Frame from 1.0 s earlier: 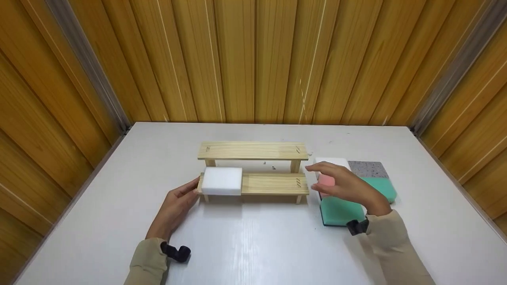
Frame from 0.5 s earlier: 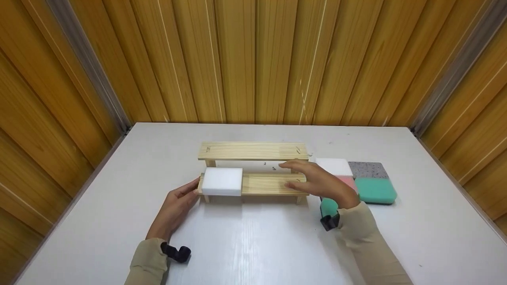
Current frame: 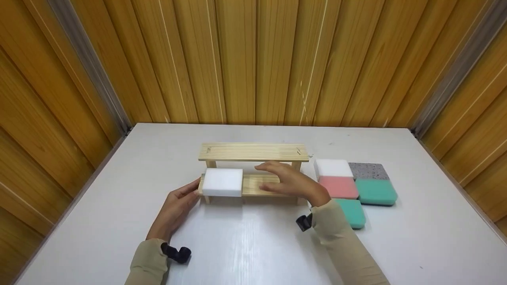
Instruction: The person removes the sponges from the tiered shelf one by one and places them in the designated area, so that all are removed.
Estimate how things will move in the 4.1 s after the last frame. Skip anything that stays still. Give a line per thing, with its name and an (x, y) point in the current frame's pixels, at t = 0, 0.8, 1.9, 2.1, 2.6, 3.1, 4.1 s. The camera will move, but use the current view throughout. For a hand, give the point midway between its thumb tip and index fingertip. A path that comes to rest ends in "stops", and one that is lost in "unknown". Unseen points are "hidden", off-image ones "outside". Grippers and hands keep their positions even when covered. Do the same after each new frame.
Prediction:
white rectangular sponge: (223, 182) (223, 182) (223, 183) (225, 184) (232, 186) (244, 186) (297, 186)
right hand: (262, 180) (235, 183) (232, 187) (234, 188) (242, 189) (254, 189) (307, 189)

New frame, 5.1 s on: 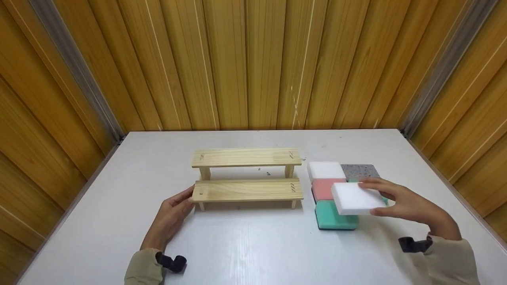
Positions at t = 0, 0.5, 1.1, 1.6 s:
white rectangular sponge: (359, 198) (377, 204) (382, 213) (380, 215)
right hand: (369, 200) (390, 205) (394, 214) (392, 217)

